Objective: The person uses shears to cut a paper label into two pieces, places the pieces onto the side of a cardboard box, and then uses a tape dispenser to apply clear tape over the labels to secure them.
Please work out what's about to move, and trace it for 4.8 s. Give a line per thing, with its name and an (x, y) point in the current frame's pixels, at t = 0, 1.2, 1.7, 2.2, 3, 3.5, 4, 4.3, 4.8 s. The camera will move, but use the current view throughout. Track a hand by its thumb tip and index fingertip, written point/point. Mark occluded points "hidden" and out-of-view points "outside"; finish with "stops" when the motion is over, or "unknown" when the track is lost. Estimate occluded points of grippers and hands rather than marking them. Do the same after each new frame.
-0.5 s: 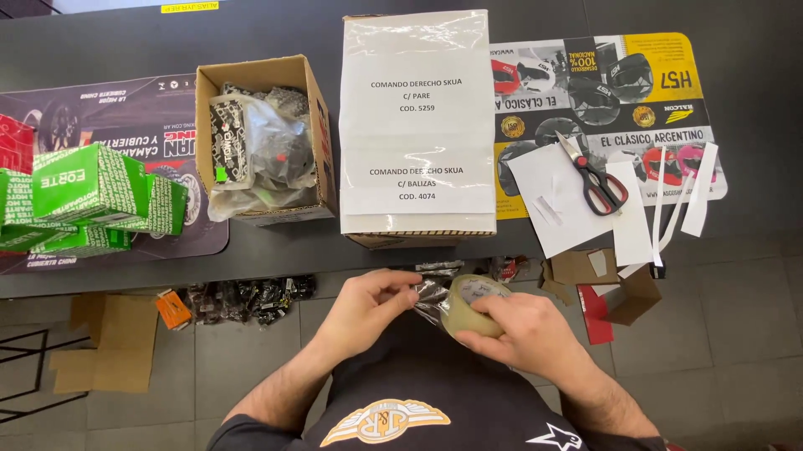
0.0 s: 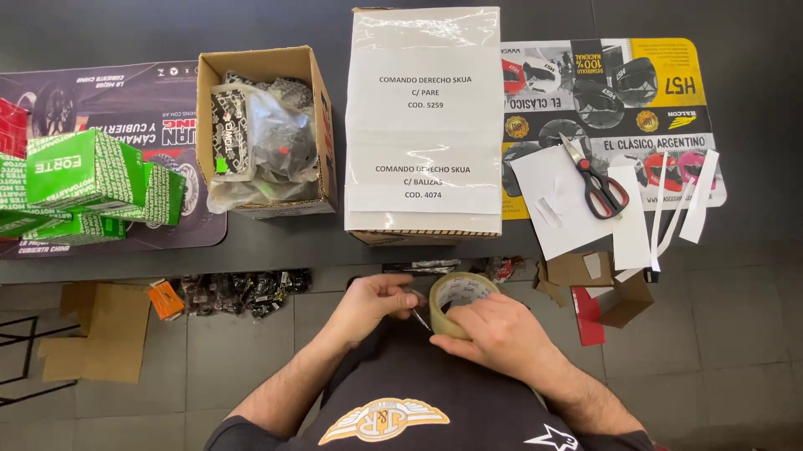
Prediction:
roll of clear packing tape: (462, 304) (595, 297) (615, 303) (637, 310) (543, 198) stops
strip of clear tape: hidden (349, 296) hidden hidden (158, 420) (295, 441) (433, 210) (433, 202) (430, 221)
left hand: (415, 299)/(412, 278) (137, 273)/(140, 277) unknown
right hand: (434, 338)/(460, 323) (587, 323)/(586, 285) unknown

